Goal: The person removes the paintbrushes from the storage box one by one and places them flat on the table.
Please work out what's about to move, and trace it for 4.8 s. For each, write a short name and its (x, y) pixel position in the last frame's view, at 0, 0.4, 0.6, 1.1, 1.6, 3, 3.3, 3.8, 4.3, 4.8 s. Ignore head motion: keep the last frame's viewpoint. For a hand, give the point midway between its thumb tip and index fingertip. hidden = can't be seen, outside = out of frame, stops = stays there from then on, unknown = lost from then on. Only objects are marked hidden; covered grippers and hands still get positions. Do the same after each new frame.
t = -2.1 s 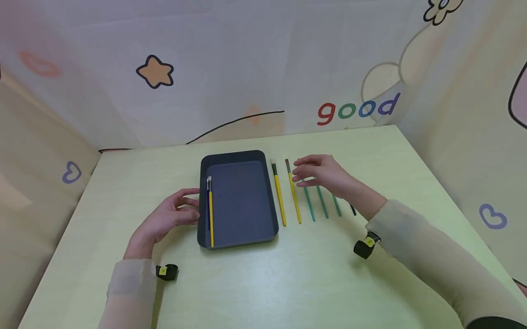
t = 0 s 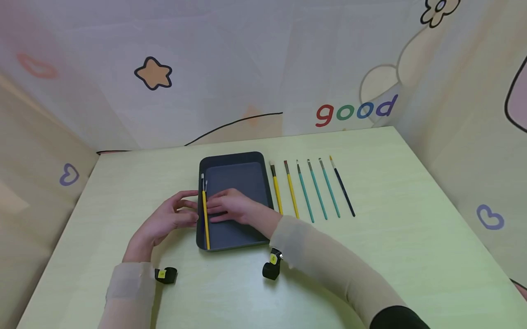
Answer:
yellow paintbrush: (205, 212) (204, 211) (205, 211) (208, 209) (215, 203) (264, 207) (284, 205) (305, 198) (328, 185) (344, 181)
right hand: (213, 201) (210, 205) (209, 206) (213, 203) (220, 197) (265, 200) (282, 196) (302, 190) (323, 178) (339, 174)

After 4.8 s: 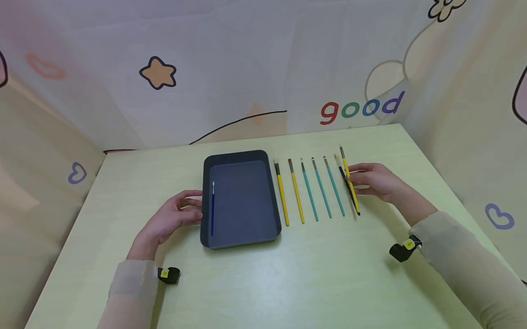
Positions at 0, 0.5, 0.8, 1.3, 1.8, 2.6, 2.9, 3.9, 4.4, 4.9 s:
yellow paintbrush: (349, 179) (357, 180) (360, 180) stops
right hand: (344, 173) (352, 174) (354, 174) (354, 176) (354, 177) (354, 177) (355, 176) (320, 171) (301, 175) (287, 174)

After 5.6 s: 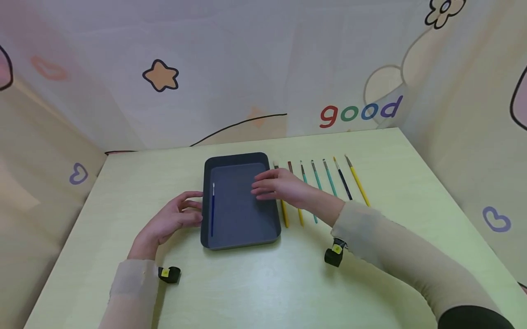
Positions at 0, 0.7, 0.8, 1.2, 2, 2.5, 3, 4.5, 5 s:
right hand: (259, 181) (241, 191) (239, 192) (229, 195) (220, 194) (216, 195) (218, 195) (213, 203) (217, 199)

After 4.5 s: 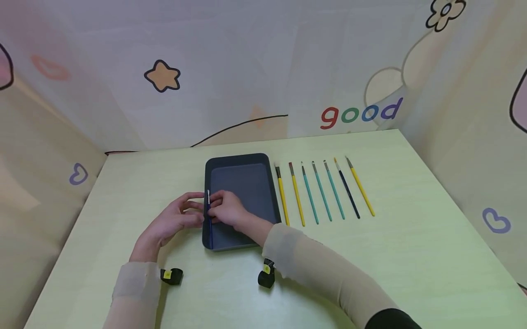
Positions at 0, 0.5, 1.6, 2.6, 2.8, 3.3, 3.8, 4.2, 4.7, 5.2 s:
thin blue paintbrush: (210, 218) (217, 217) (247, 198) (304, 191) (313, 194) (335, 193) (355, 191) (366, 188) (372, 188) (374, 186)
right hand: (214, 204) (219, 200) (247, 187) (299, 173) (308, 175) (327, 176) (346, 173) (355, 171) (363, 172) (364, 172)

